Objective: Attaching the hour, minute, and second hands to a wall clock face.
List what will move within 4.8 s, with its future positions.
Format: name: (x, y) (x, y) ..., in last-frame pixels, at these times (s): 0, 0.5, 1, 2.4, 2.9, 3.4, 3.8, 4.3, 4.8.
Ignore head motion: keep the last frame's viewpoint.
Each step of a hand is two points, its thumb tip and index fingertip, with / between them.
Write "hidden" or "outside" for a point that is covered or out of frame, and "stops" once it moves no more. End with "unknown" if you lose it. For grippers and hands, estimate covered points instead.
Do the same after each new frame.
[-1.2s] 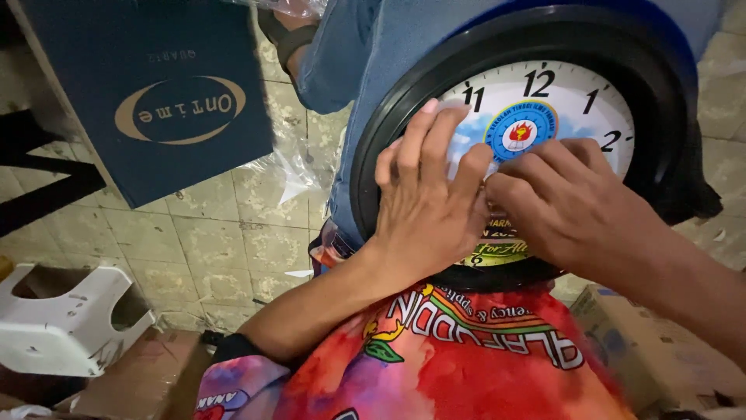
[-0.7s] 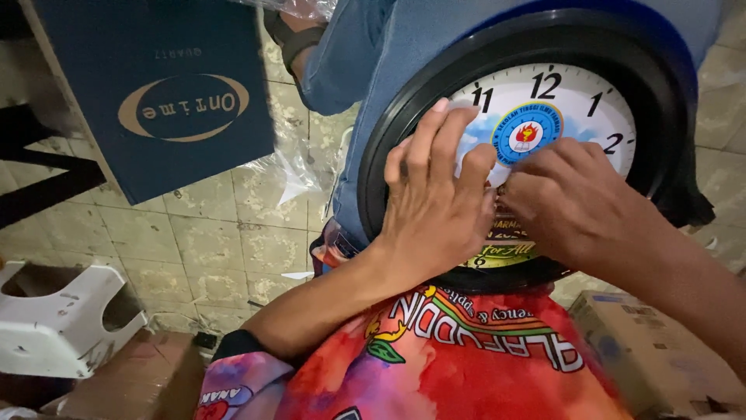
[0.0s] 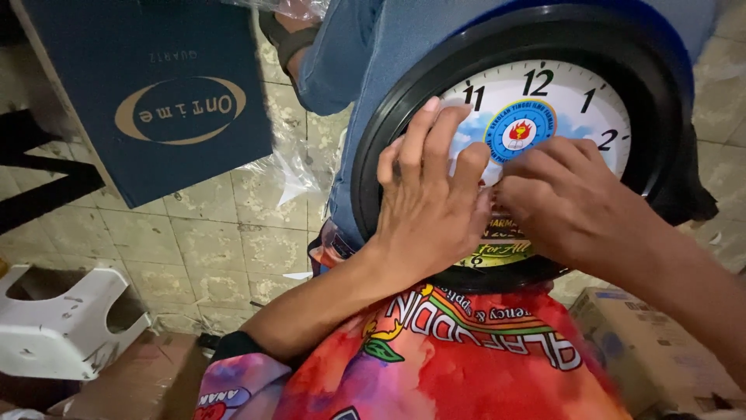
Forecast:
left hand: (487, 184)/(482, 154) (486, 183)/(488, 152) (484, 183)/(487, 154) (504, 144)/(500, 173) (494, 181)/(501, 186) (504, 180)/(499, 191) (506, 185)/(501, 192) (510, 172)/(507, 188) (512, 166)/(509, 181)
right hand: (516, 204)/(508, 198) (511, 198)/(511, 181) (519, 183)/(536, 178) (518, 191)/(537, 204) (514, 192)/(535, 203) (514, 191)/(535, 202) (517, 190)/(536, 203) (610, 191)/(622, 184) (564, 220)/(583, 210)

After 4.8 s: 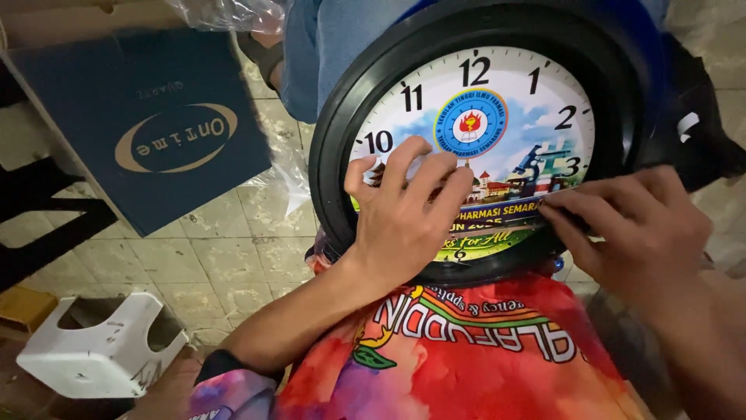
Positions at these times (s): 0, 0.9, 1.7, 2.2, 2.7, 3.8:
left hand: (462, 164)/(460, 179) (449, 173)/(450, 177) (441, 181)/(449, 175) (444, 185)/(452, 175) (444, 190)/(451, 177) (345, 156)/(318, 159)
right hand: (540, 207)/(557, 195) (471, 190)/(483, 190) (471, 179)/(480, 179) (464, 182)/(487, 174) (463, 184)/(484, 177) (615, 164)/(667, 139)

